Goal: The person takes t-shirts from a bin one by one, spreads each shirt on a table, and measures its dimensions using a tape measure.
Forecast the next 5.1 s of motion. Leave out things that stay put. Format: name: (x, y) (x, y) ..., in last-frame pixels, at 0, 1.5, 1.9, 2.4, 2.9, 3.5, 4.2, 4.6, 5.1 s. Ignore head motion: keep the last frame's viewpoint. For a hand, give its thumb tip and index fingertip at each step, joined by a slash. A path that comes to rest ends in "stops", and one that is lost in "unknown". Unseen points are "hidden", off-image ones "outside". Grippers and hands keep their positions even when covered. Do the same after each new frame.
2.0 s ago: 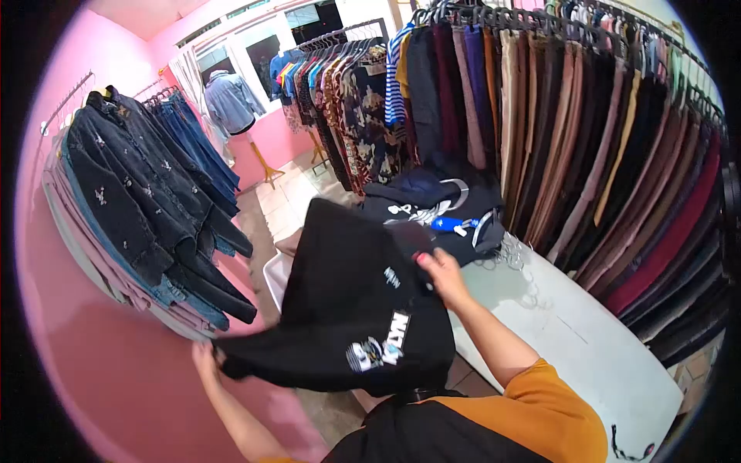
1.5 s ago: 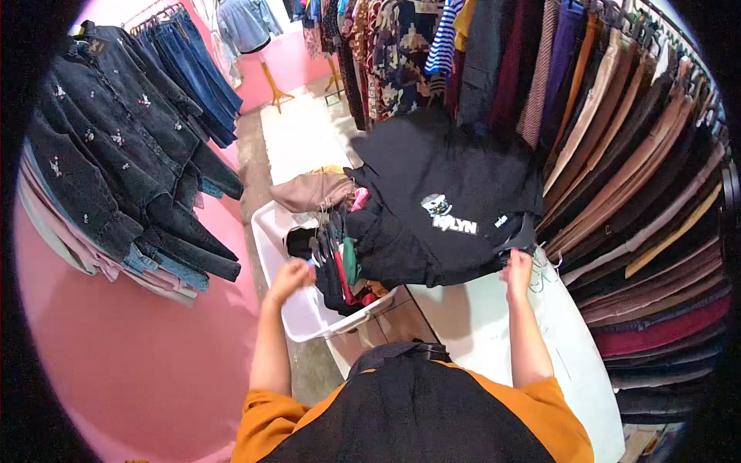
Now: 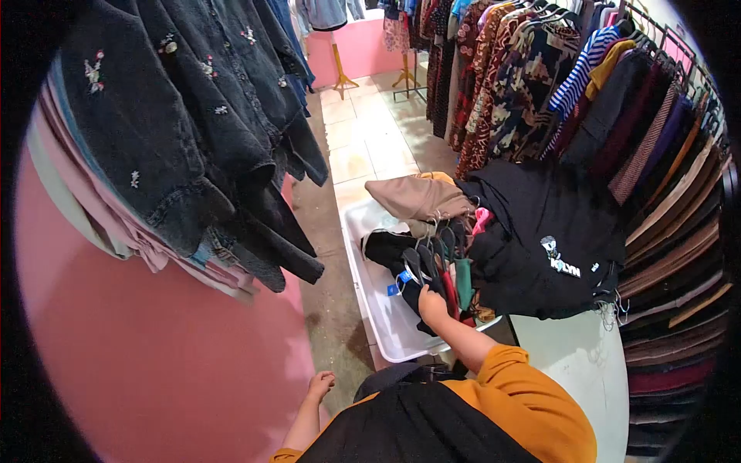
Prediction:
black Adidas t-shirt: (405, 278) outside outside (563, 416) (573, 420) (564, 417) (557, 415) stops
left hand: (334, 377)/(333, 373) (620, 460)/(652, 420) (633, 434)/(634, 420) (586, 402)/(599, 384) (599, 397)/(609, 380) (594, 423)/(604, 408) (602, 449)/(607, 440) (614, 449)/(613, 448) (623, 408)/(622, 407)

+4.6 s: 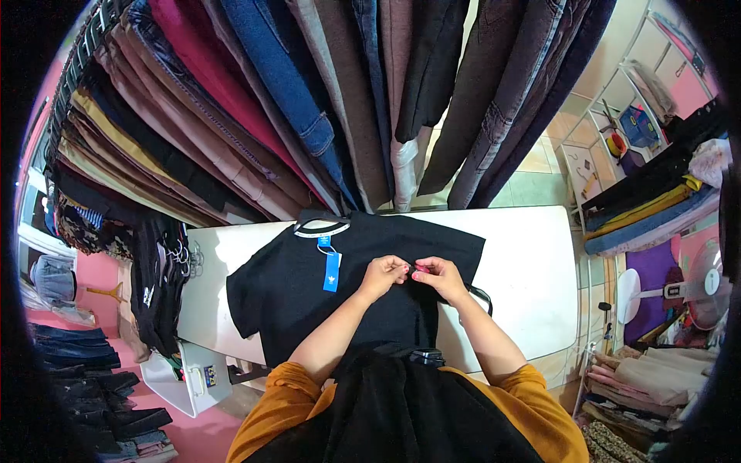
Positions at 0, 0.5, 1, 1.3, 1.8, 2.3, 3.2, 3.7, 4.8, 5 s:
black Adidas t-shirt: (351, 292) (351, 292) (351, 292) (351, 292) (351, 292) (351, 292) (351, 292) (351, 292) (350, 307) (350, 305)
pink tape measure with black strap: (420, 270) (489, 255) (419, 241) (332, 239) (324, 245) (424, 326) (384, 315) (383, 318) hidden hidden
left hand: (405, 265)/(408, 263) (356, 226)/(353, 226) (263, 271)/(262, 271) (232, 304)/(232, 306) (231, 303)/(230, 306) (258, 327)/(258, 328) (253, 322)/(239, 310) (212, 294)/(193, 295) (230, 302)/(211, 294) (235, 305)/(227, 295)
right hand: (416, 275)/(417, 264) (482, 253)/(492, 252) (407, 248)/(418, 236) (315, 252)/(325, 238) (318, 254)/(328, 242) (430, 322)/(436, 315) (379, 324)/(382, 307) (380, 323)/(383, 302) (337, 237)/(341, 221) (336, 237)/(341, 220)

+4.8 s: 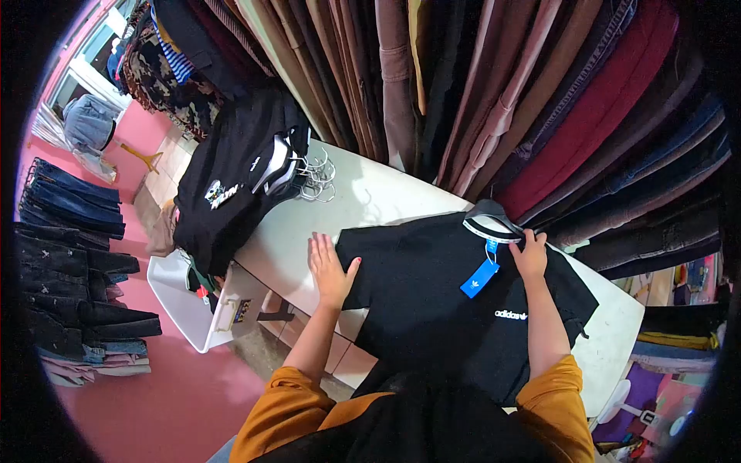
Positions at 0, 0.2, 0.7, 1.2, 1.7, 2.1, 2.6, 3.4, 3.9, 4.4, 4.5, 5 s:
black Adidas t-shirt: (452, 307) (452, 305) (450, 301) (436, 329) (489, 309) (509, 319) (522, 328) stops
pink tape measure with black strap: hidden hidden hidden hidden hidden hidden hidden (594, 362) (591, 360) (573, 372) (576, 375) (655, 410)
left hand: (354, 257)/(331, 236) (358, 263)/(354, 246) (342, 259)/(330, 252) (372, 343)/(367, 330) (372, 270)/(364, 259) (464, 317)/(447, 294) (477, 333)/(475, 313) (378, 278)/(375, 276) (378, 279)/(377, 279) (482, 328)/(482, 316) (489, 336)/(487, 313) (439, 330)/(424, 294)
right hand: (514, 247)/(526, 234) (512, 246)/(525, 233) (521, 246)/(526, 240) (523, 345)/(532, 337) (585, 387)/(588, 389) (572, 380)/(572, 384) (536, 382)/(547, 368) (588, 357)/(591, 354) (584, 354)/(590, 352) (565, 379)/(573, 367) (568, 382)/(581, 369) (653, 409)/(661, 407)

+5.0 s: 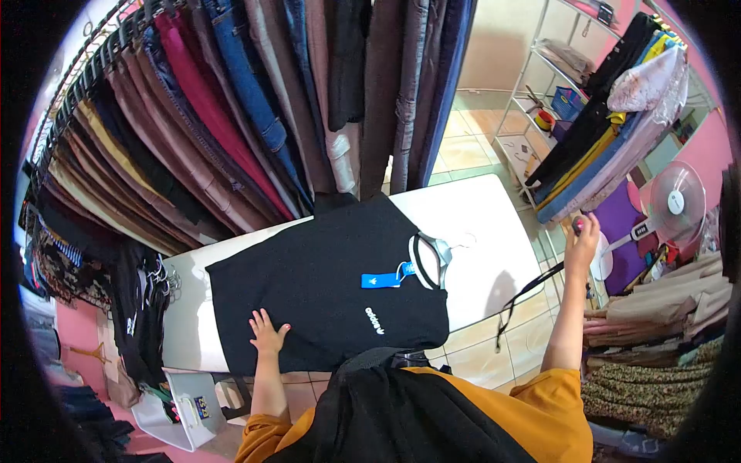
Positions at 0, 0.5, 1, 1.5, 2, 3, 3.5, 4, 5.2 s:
black Adidas t-shirt: (330, 287) (330, 287) (262, 339) (187, 438) hidden (138, 323) (138, 314) stops
black Nike t-shirt: hidden (168, 417) (168, 417) (168, 417) (168, 417) (168, 417) (174, 413) (170, 410) (87, 373)
pink tape measure with black strap: (579, 226) (481, 251) stops
left hand: (290, 328)/(261, 309) (268, 348)/(250, 338) (259, 382)/(250, 373) (232, 453)/(206, 434) outside (112, 365)/(106, 355) (181, 409)/(183, 409) (174, 409)/(176, 408) (143, 406)/(121, 419)
right hand: (576, 228)/(583, 217) (432, 261)/(441, 254) (271, 279)/(267, 255) outside unknown

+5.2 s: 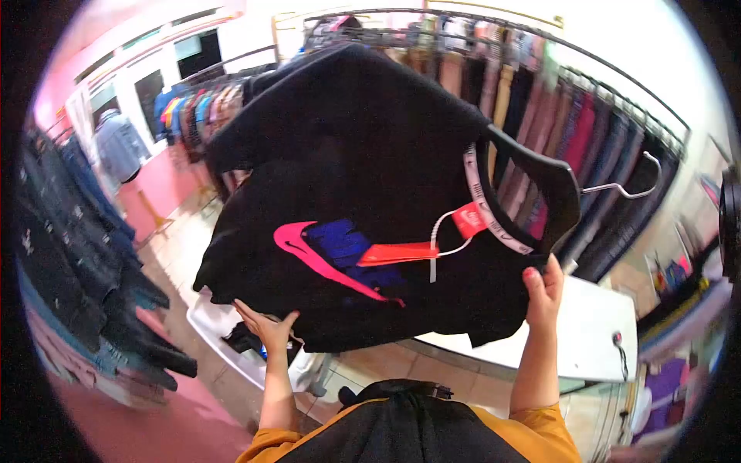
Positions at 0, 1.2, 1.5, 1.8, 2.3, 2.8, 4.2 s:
black Nike t-shirt: (359, 226) (516, 319) (506, 331) (512, 325) (508, 329) (527, 320) (527, 320)
pink tape measure with black strap: (617, 337) (617, 337) (617, 337) (617, 337) (617, 337) (594, 318) (580, 292)
left hand: (294, 314)/(236, 301) (480, 275)/(477, 264) (483, 309)/(483, 287) (490, 301)/(489, 280) (490, 305)/(487, 285) (573, 310)/(572, 308) (499, 277)/(498, 277)
right hand: (526, 271)/(527, 243) (565, 288)/(571, 277) (549, 330)/(560, 321) (555, 315)/(565, 305) (595, 333)/(604, 328) (593, 321)/(592, 316) (581, 294)/(582, 288)

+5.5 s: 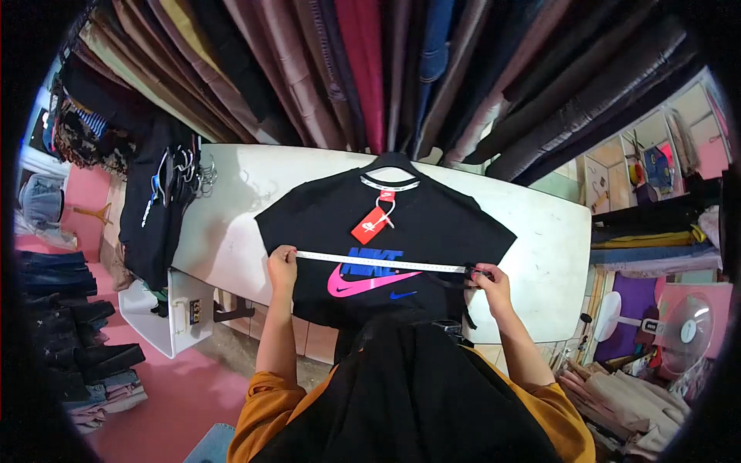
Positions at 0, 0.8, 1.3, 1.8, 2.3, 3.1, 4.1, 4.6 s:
black Nike t-shirt: (380, 255) (380, 255) (359, 269) (396, 245) (425, 240) stops
pink tape measure with black strap: (477, 272) (427, 234) (401, 242) (497, 287) (515, 281) (479, 269) (567, 299) (585, 292)
left hand: (291, 251)/(292, 249) (309, 284)/(289, 271) (284, 314)/(282, 313) (351, 195)/(340, 181) (363, 262)/(344, 237) (365, 245)/(369, 247) (355, 245)/(337, 217) (326, 253)/(311, 251)
right hand: (475, 277)/(475, 266) (425, 251)/(424, 228) (400, 260)/(398, 233) (487, 293)/(504, 279) (505, 289)/(518, 273) (475, 279)/(479, 266) (563, 306)/(569, 292) (580, 294)/(590, 287)

